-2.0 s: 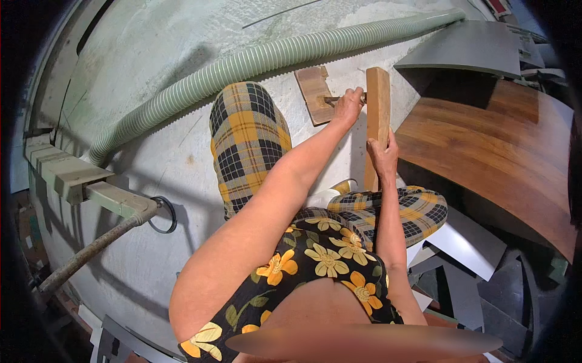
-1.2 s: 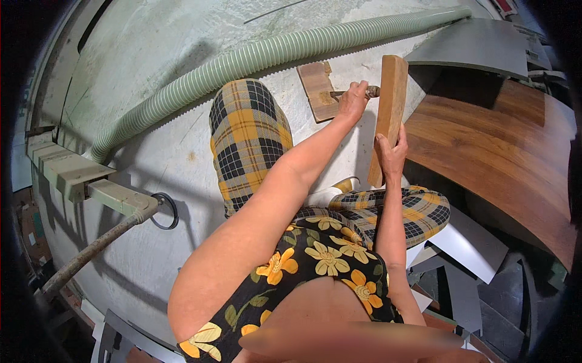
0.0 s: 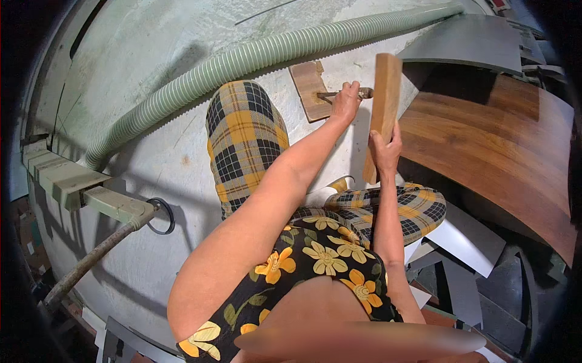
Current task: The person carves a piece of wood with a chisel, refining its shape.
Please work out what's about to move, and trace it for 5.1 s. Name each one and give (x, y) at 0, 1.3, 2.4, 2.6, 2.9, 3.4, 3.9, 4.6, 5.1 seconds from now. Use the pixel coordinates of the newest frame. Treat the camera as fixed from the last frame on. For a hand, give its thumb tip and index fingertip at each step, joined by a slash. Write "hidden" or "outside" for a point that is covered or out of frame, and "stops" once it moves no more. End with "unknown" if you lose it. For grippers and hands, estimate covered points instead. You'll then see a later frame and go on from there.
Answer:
long wooden block: (383, 116) (380, 121) (374, 124) (373, 124) (374, 125) (372, 125) (373, 125) (374, 134) (374, 133)
right hand: (374, 132)/(386, 118) (374, 135)/(386, 118) (367, 138)/(378, 122) (368, 137)/(380, 121) (368, 137)/(381, 122) (367, 138)/(379, 121) (368, 138)/(379, 122) (368, 147)/(376, 133) (368, 146)/(377, 132)

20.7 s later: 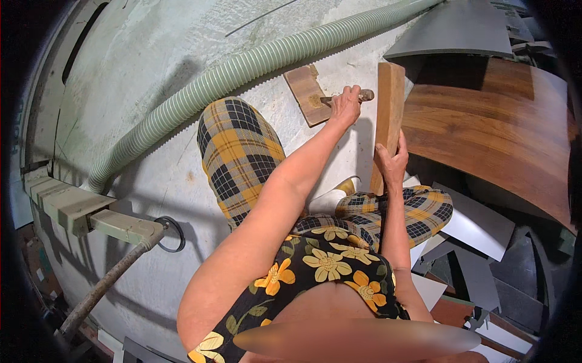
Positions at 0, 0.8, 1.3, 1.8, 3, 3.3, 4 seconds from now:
long wooden block: (387, 128) (389, 125) (380, 128) (392, 119) (374, 134) (394, 128) (385, 128)
wood-handled chisel: (347, 97) (345, 96) (344, 98) (347, 96) (332, 103) (345, 103) (341, 101)
right hand: (379, 144)/(395, 126) (376, 145)/(389, 128) (373, 140)/(383, 126) (381, 136)/(391, 122) (370, 143)/(380, 129) (385, 139)/(397, 126) (377, 145)/(389, 128)

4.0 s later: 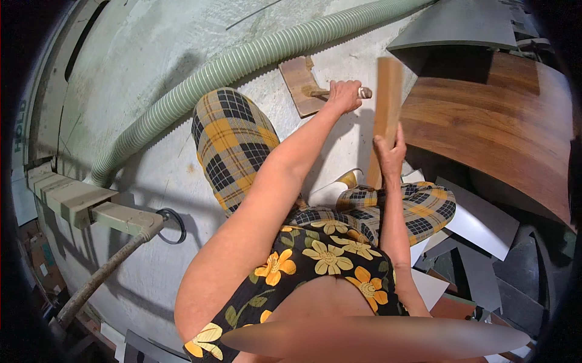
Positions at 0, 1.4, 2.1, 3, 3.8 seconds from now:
long wooden block: (387, 121) (375, 87) (379, 87) (371, 94) (385, 89)
wood-handled chisel: (342, 93) (336, 86) (340, 85) (332, 81) (338, 86)
left hand: (356, 100)/(355, 90) (348, 88)/(347, 77) (353, 87)/(354, 78) (343, 79)/(345, 72) (349, 85)/(350, 80)
right hand: (378, 138)/(390, 121) (368, 99)/(373, 84) (375, 101)/(381, 86) (371, 105)/(374, 93) (381, 102)/(386, 88)

